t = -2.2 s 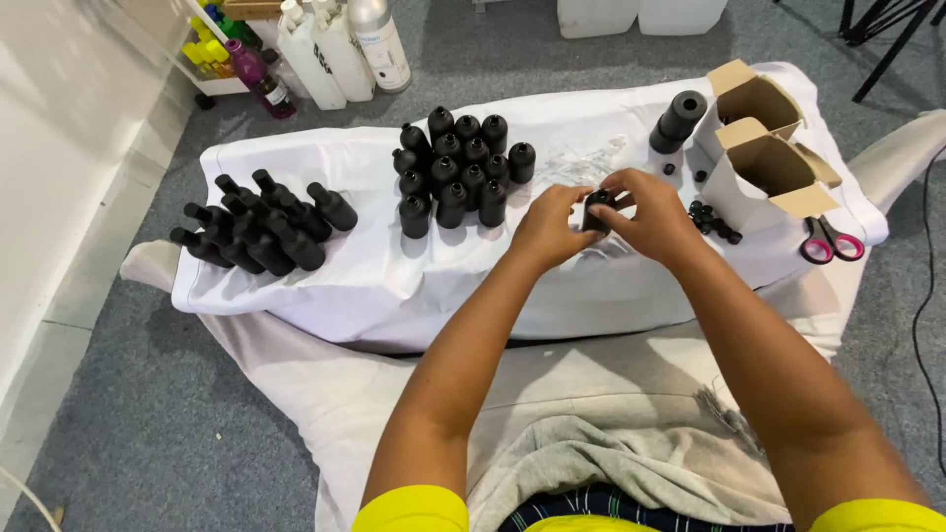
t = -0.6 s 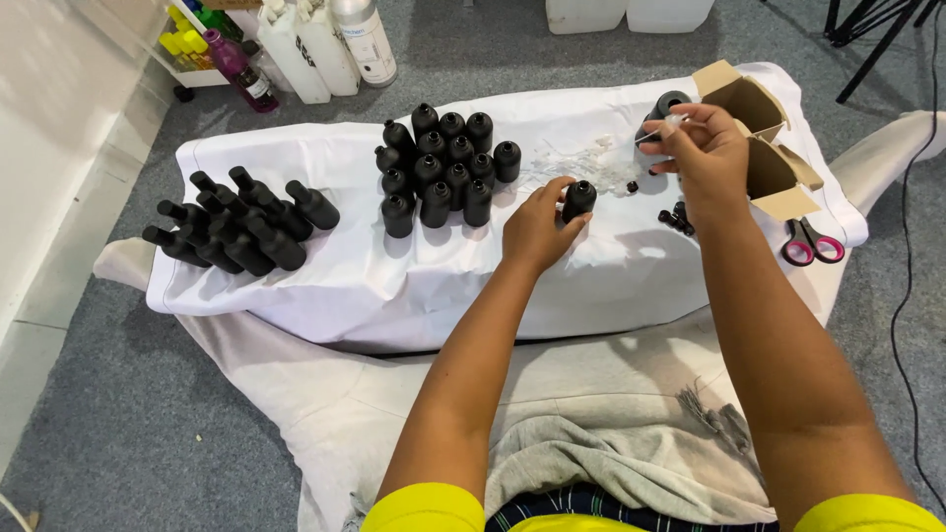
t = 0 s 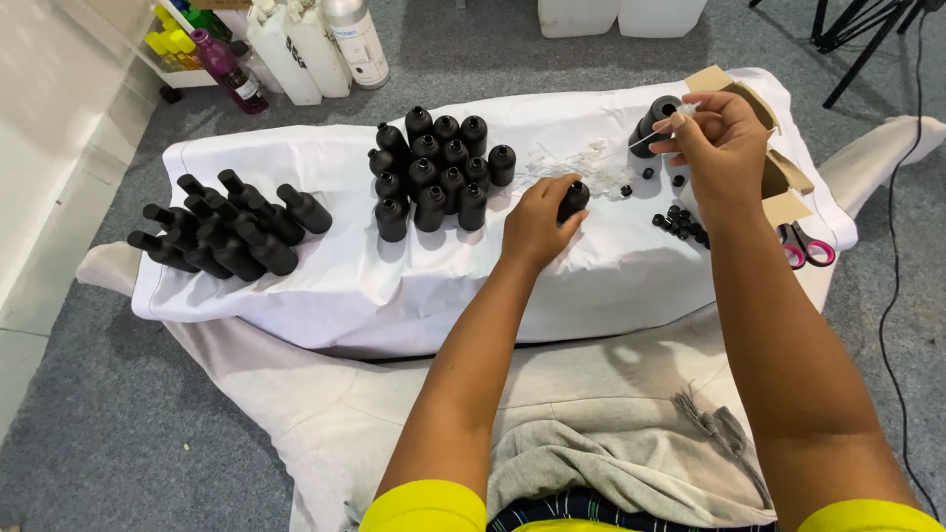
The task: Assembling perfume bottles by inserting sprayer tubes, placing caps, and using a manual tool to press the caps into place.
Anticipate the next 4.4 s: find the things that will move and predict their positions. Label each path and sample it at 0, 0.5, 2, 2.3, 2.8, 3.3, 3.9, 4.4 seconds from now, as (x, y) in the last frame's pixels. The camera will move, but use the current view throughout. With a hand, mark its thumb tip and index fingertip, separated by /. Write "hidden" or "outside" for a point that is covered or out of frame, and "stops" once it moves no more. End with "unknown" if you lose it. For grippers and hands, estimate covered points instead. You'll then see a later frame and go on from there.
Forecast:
clear sprayer pump with tube: (673, 120) (672, 107) (590, 145) (591, 145) (586, 147) (586, 150) stops
right hand: (679, 120)/(691, 99) (674, 109)/(689, 87) (585, 152)/(583, 127) (593, 145)/(584, 127) stops

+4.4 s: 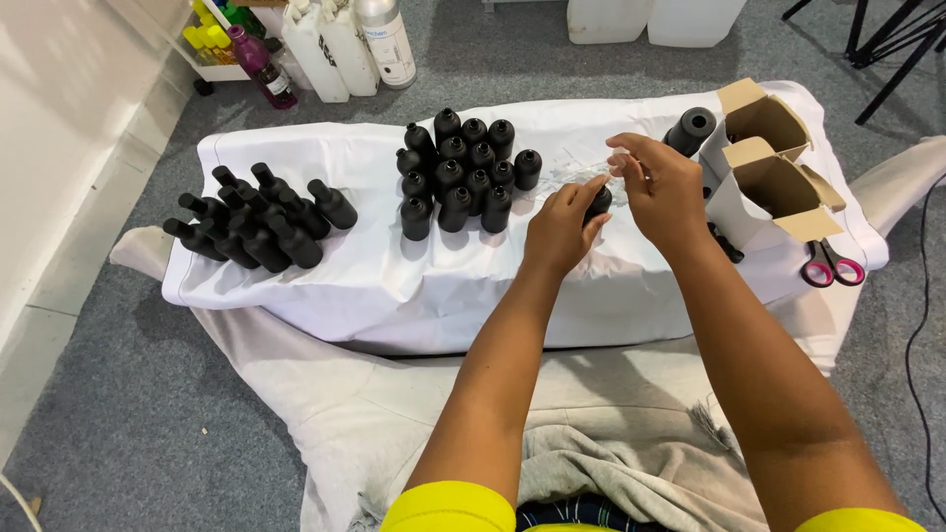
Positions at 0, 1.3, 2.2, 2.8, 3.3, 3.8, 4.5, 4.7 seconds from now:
right hand: (625, 156)/(611, 137) (617, 167)/(600, 152) (616, 167)/(601, 156) stops

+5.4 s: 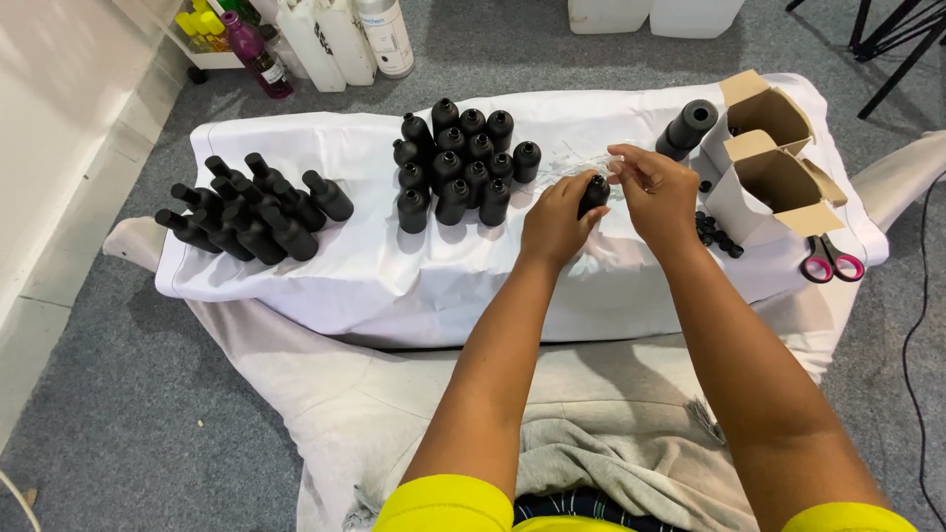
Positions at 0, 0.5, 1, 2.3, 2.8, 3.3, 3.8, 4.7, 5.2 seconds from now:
clear sprayer pump with tube: (615, 166) (613, 165) (610, 165) (612, 171) (609, 171) (607, 174) (601, 180) stops
right hand: (620, 167)/(611, 148) (619, 164)/(612, 146) (609, 166)/(605, 151) (611, 168)/(614, 158) (609, 171)/(608, 160) (608, 171)/(607, 163) (605, 178)/(603, 167) (600, 182)/(600, 172) (597, 186)/(601, 176)

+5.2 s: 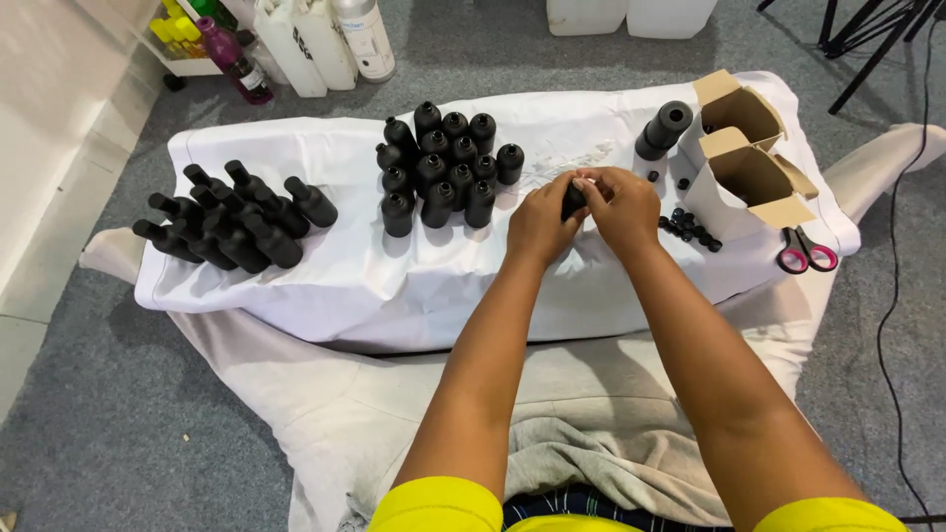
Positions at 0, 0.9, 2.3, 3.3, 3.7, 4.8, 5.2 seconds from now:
right hand: (578, 185)/(581, 175) (584, 176)/(577, 164) (592, 175)/(584, 176) (589, 180)/(583, 176) (604, 173)/(591, 173) (710, 140)/(708, 140) (726, 144)/(724, 126)

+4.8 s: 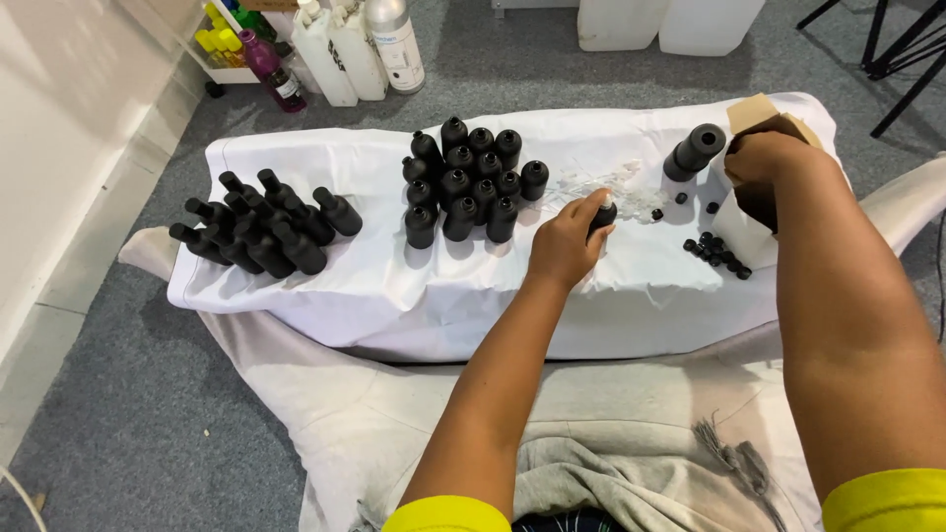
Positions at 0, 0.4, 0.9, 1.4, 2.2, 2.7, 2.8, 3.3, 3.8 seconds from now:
small black collar cap: hidden hidden hidden hidden (646, 185) (639, 185) (638, 182) (627, 189) (621, 197)
left hand: (606, 228)/(604, 192) (605, 228)/(602, 189) (608, 228)/(604, 188) (605, 229)/(602, 187) (615, 203)/(603, 181) stops
right hand: (743, 166)/(740, 165) (759, 170)/(758, 152) (750, 168)/(741, 152) (758, 144)/(744, 140) (651, 177)/(633, 171) (645, 194)/(627, 176) (641, 194)/(630, 170) (632, 203)/(629, 184) (631, 210)/(623, 191)

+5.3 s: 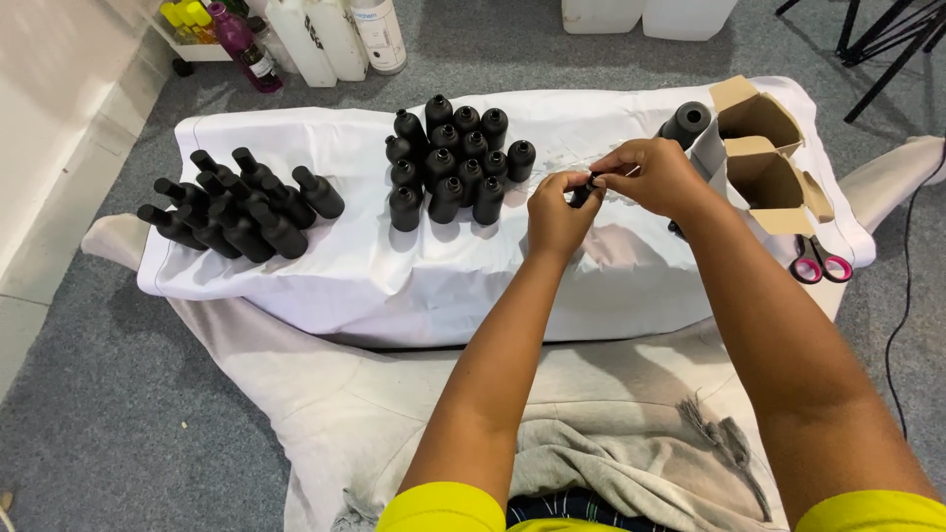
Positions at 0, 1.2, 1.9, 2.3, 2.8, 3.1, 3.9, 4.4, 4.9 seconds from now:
black cylindrical cap pressing tool: (683, 127) (683, 127) (683, 127) (683, 127) (683, 127) (683, 127) (731, 79) (617, 146) (610, 153)
right hand: (603, 184)/(601, 169) (604, 188)/(600, 175) (601, 184)/(598, 178) (602, 183)/(601, 175) (695, 90)/(703, 77) (670, 129)/(690, 75) (793, 43)/(761, 45) (638, 104)/(643, 97) (609, 108)/(617, 115)

